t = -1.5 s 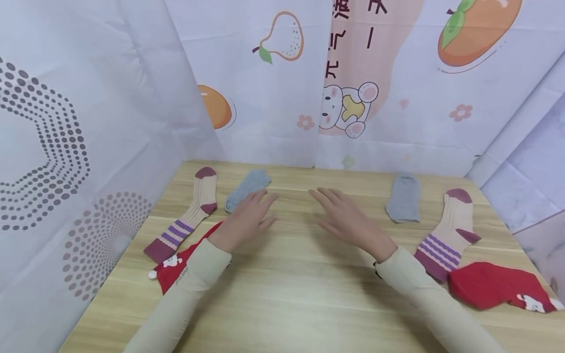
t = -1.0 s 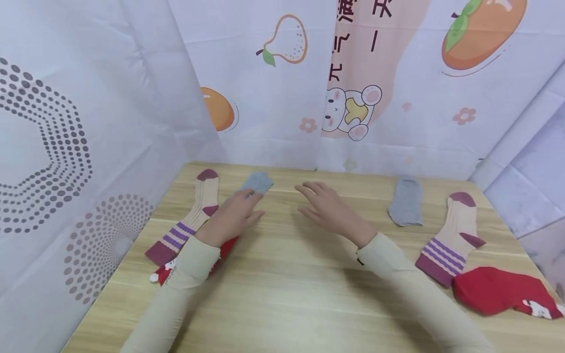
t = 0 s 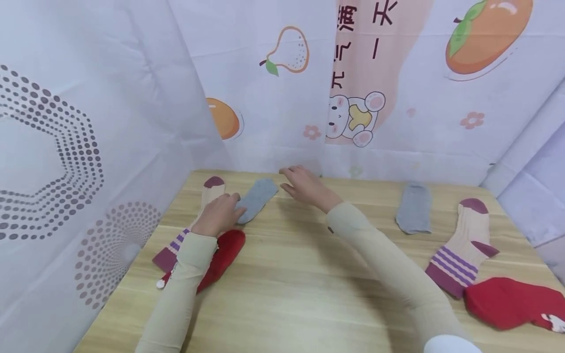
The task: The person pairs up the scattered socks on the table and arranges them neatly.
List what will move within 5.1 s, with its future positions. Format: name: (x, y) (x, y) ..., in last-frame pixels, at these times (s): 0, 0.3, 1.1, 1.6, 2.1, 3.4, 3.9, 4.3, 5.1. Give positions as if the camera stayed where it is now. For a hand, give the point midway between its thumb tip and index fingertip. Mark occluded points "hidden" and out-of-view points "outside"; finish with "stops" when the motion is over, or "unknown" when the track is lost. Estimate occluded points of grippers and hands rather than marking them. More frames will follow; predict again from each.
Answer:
gray ankle sock: (256, 200) (256, 200) (247, 199) (247, 202) (253, 204) (275, 205) (285, 208) (294, 214) (322, 237)
left hand: (239, 205) (235, 205) (233, 216) (231, 213) (230, 216) (247, 207) (255, 209) (264, 213) (289, 233)
right hand: (278, 179) (270, 179) (264, 182) (267, 187) (269, 189) (300, 192) (310, 195) (322, 203) (356, 233)

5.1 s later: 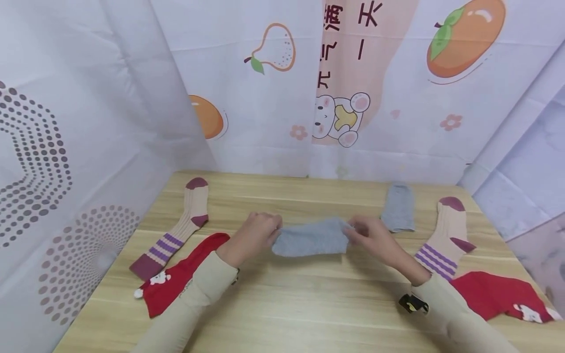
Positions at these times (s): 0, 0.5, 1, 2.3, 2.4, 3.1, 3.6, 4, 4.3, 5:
gray ankle sock: (311, 238) (322, 249) (325, 256) (326, 264) (332, 265) stops
left hand: (277, 234) (287, 244) (291, 249) (294, 250) (296, 249) (325, 226) (352, 217) (372, 207) (386, 202) (409, 190)
right hand: (344, 233) (356, 247) (359, 255) (370, 255) (375, 253) (398, 241) (407, 234) (406, 232) (407, 233) (402, 229)

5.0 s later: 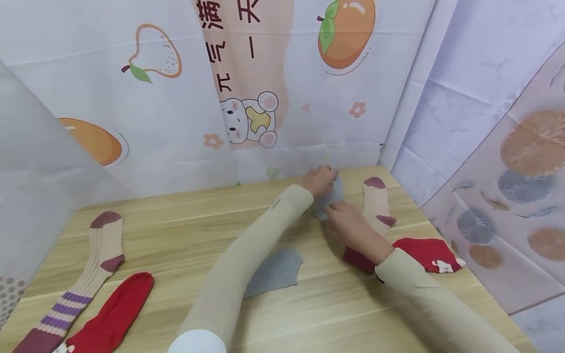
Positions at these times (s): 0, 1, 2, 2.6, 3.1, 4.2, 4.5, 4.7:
gray ankle sock: (330, 197) (328, 199) (325, 205) (319, 205) (315, 207) (292, 244) (283, 265) (276, 280)
left hand: (333, 180) (330, 179) (311, 182) (298, 184) (286, 190) (247, 243) (236, 270) (228, 289)
right hand: (328, 221) (326, 227) (344, 223) (342, 212) (341, 209) (325, 236) (317, 252) (310, 265)

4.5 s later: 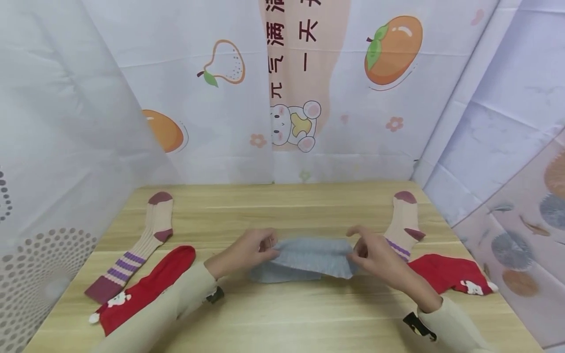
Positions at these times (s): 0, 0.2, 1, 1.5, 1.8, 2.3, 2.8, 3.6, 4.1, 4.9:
gray ankle sock: (314, 257) (307, 269) (293, 297) (292, 299) (292, 300) (290, 300) (289, 277) (290, 264) (286, 263) (287, 230)
left hand: (274, 254) (266, 269) (256, 300) (254, 302) (255, 300) (256, 299) (254, 278) (256, 261) (274, 287) (277, 248)
right hand: (347, 249) (341, 259) (322, 283) (321, 288) (322, 290) (327, 293) (323, 267) (317, 254) (299, 280) (296, 252)

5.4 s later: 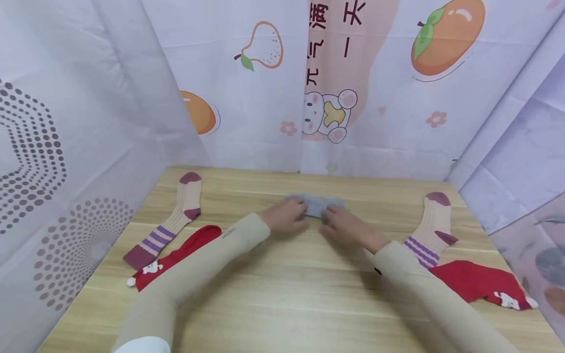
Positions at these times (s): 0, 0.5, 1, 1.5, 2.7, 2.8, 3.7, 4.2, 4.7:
red sock with white bunny: (176, 257) (176, 257) (176, 257) (176, 257) (159, 268) (159, 269) (190, 258) (233, 250) (277, 244)
left hand: (305, 220) (307, 215) (279, 223) (199, 255) (132, 283) (134, 284) (165, 265) (206, 252) (246, 244)
right hand: (321, 227) (321, 221) (292, 217) (248, 229) (213, 237) (215, 238) (251, 234) (287, 231) (324, 235)

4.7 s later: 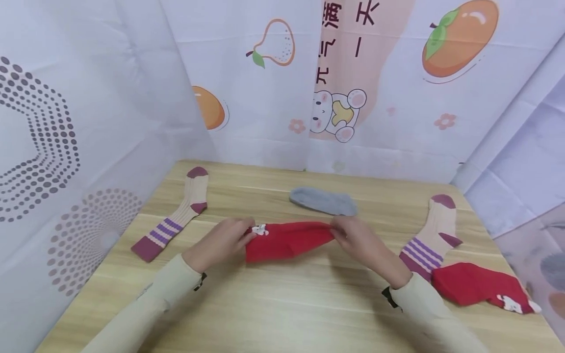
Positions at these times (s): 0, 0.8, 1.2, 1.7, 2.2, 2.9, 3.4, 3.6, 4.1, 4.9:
red sock with white bunny: (287, 240) (328, 243) (326, 245) (335, 245) stops
left hand: (252, 239) (291, 232) (292, 231) (300, 231) (317, 236) (374, 258) (418, 274) (440, 291) (455, 282) (445, 285)
right hand: (329, 234) (364, 244) (366, 248) (377, 253) (397, 259) (470, 268) (521, 277) (524, 283) (523, 286) (531, 292)

